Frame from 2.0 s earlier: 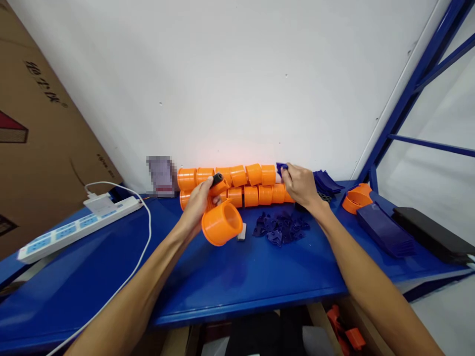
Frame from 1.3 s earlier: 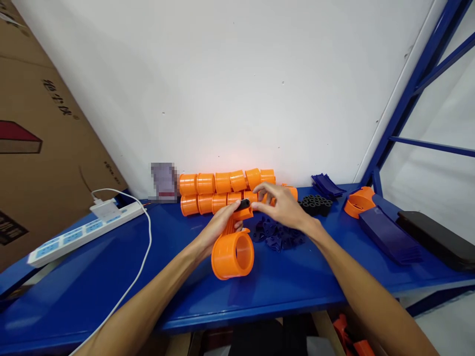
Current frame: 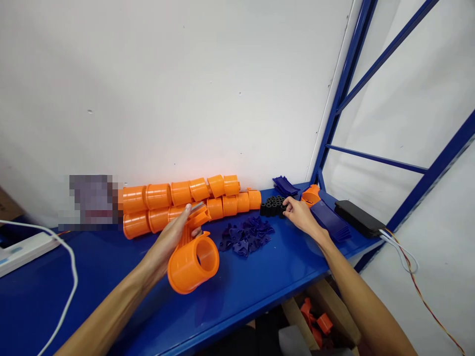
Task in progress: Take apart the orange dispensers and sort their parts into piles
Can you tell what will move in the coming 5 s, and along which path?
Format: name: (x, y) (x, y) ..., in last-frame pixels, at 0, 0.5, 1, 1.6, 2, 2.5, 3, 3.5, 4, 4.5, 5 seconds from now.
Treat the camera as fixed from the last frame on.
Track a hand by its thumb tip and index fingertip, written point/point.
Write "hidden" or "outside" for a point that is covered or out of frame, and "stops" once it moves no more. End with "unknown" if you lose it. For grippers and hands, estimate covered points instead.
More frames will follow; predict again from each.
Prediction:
orange dispenser body: (193, 257) (194, 257) (194, 258) (193, 258) (194, 259) (195, 257) (203, 259) (167, 256) (157, 231) (166, 231) (166, 232)
small metal blade: (197, 207) (197, 207) (198, 207) (198, 207) (199, 207) (197, 206) (209, 208) (195, 208) (209, 222) (203, 245) (200, 246)
left hand: (193, 206)/(204, 204) (193, 205)/(204, 204) (194, 205)/(206, 203) (195, 206)/(206, 203) (193, 205)/(205, 203) (193, 204)/(207, 203) (202, 208)/(204, 222) (192, 207)/(188, 221) (147, 191)/(146, 207) (153, 191)/(154, 206) (152, 191)/(153, 206)
right hand: (286, 213)/(282, 207) (294, 173)/(280, 187) (275, 179)/(267, 197) (276, 182)/(267, 198) (274, 186)/(266, 201) (276, 190)/(267, 202) (244, 193)/(243, 199) (202, 216)/(210, 215) (215, 224)/(220, 228) (206, 248)/(213, 250) (202, 250)/(206, 247)

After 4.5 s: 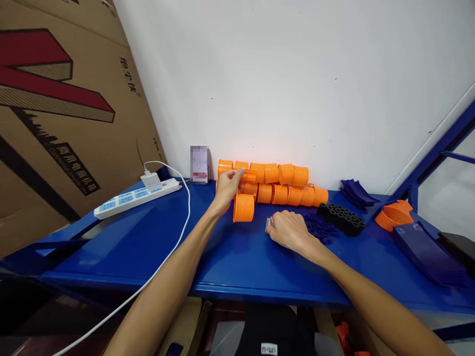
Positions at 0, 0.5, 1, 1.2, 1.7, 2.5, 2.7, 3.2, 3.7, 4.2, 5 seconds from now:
orange dispenser body: (243, 202) (243, 203) (245, 203) (245, 204) (250, 205) (359, 188) (350, 194) (341, 198) stops
orange dispenser body: (394, 216) (394, 216) (394, 216) (394, 216) (394, 216) (394, 216) (394, 216) (394, 216) (394, 216) (393, 217) (415, 186)
left hand: (244, 168)/(242, 180) (245, 167)/(242, 180) (245, 169)/(242, 181) (246, 169)/(243, 181) (247, 169)/(244, 182) (247, 166)/(251, 176) (248, 167)/(251, 177) stops
right hand: (271, 227)/(275, 232) (269, 228)/(272, 226) (270, 232)/(270, 228) (268, 232)/(269, 228) (265, 217)/(266, 217) (367, 184)/(364, 189) (354, 190)/(353, 193) (344, 199)/(343, 199) (341, 197)/(339, 200) (399, 201)/(401, 200) (432, 190)/(431, 195)

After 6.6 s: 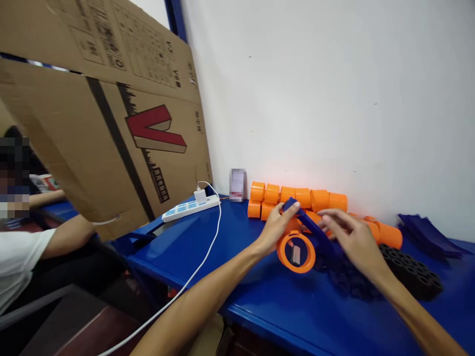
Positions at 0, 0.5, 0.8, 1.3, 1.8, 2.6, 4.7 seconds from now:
orange dispenser body: (296, 247) (296, 259) (291, 261) (290, 259) (286, 246) (280, 225) (282, 232)
large curved blue cover: (315, 231) (313, 230) (313, 232) (313, 236) (313, 240) (333, 249) outside
small blue clip: (289, 205) (308, 216) (311, 223) (311, 223) (294, 210) (269, 190) (274, 193)
left hand: (299, 202)/(297, 209) (312, 223)/(300, 218) (313, 228)/(297, 220) (311, 227)/(299, 222) unknown
right hand: (322, 218)/(317, 218) (310, 229)/(314, 236) (308, 234)/(311, 240) (308, 236)/(308, 246) (316, 231)/(318, 237) (328, 231)/(334, 235) outside

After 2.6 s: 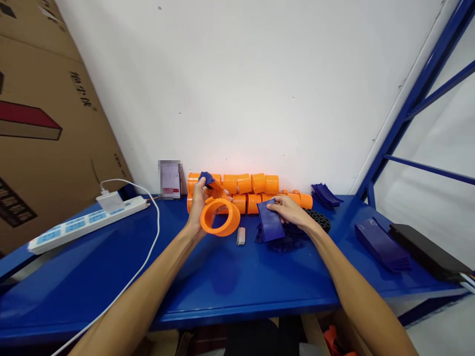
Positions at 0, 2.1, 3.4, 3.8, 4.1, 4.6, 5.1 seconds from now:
orange dispenser body: (220, 212) (221, 217) hidden hidden hidden (226, 223) (226, 222)
large curved blue cover: (271, 221) (383, 243) stops
small curved blue plate: hidden hidden (344, 194) (325, 190) stops
small blue clip: (206, 178) (212, 181) hidden hidden hidden (217, 184) (218, 183)
left hand: (208, 176)/(218, 187) (213, 184)/(225, 186) unknown
right hand: (266, 207)/(270, 209) (380, 227)/(382, 228) (346, 208)/(351, 207) (330, 196)/(333, 198) (326, 198)/(332, 198) (324, 195)/(332, 194) (327, 196)/(329, 194)

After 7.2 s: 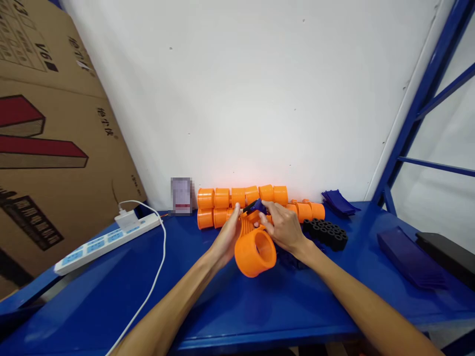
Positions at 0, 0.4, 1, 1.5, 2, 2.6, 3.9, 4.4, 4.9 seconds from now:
orange dispenser body: (254, 246) (261, 258) (235, 243) (246, 251) (251, 265) (234, 234) (245, 252) (248, 255) (223, 256)
small blue clip: (258, 206) (258, 216) (298, 189) (299, 221) hidden hidden hidden hidden hidden
black roller: (249, 210) (247, 217) (237, 204) (247, 211) (262, 220) (294, 198) hidden hidden hidden
small metal blade: hidden hidden hidden hidden (253, 217) (233, 202) (250, 208) (250, 210) (259, 221)
left hand: (245, 202)/(259, 209) (256, 213)/(251, 222) (238, 203)/(236, 208) (247, 211)/(244, 217) (261, 218)/(256, 225) (233, 203)/(236, 203) (248, 209)/(247, 212) (253, 210)/(250, 221) (248, 212)/(242, 225)
right hand: (258, 213)/(258, 206) (258, 219)/(260, 220) (293, 194)/(288, 201) (298, 224)/(304, 226) (274, 217)/(273, 212) (303, 200)/(305, 198) (348, 235)/(345, 223) (257, 209)/(260, 211) (265, 228)/(276, 228)

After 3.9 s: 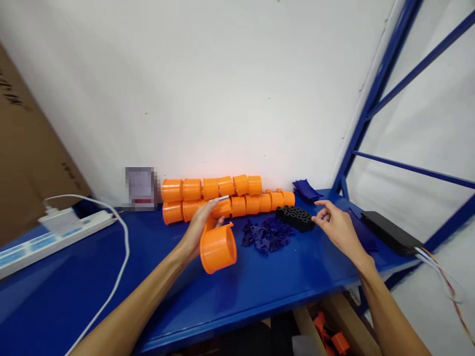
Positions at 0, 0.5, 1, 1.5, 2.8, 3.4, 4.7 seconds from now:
orange dispenser body: (217, 242) (220, 244) (193, 249) (194, 220) (197, 221) (206, 205) (269, 184)
small metal blade: (223, 198) (223, 200) (232, 210) (224, 237) (224, 239) hidden hidden
left hand: (220, 199)/(220, 203) (225, 200)/(223, 211) (220, 202)/(214, 215) (188, 185)/(189, 193) (188, 185)/(191, 194) (173, 182)/(194, 189) (188, 186)/(201, 194)
right hand: (312, 217)/(310, 207) (230, 198)/(234, 201) (237, 216)/(249, 216) (228, 235)/(232, 240) (224, 249)/(225, 241) (223, 215)/(226, 216) (342, 185)/(339, 183)

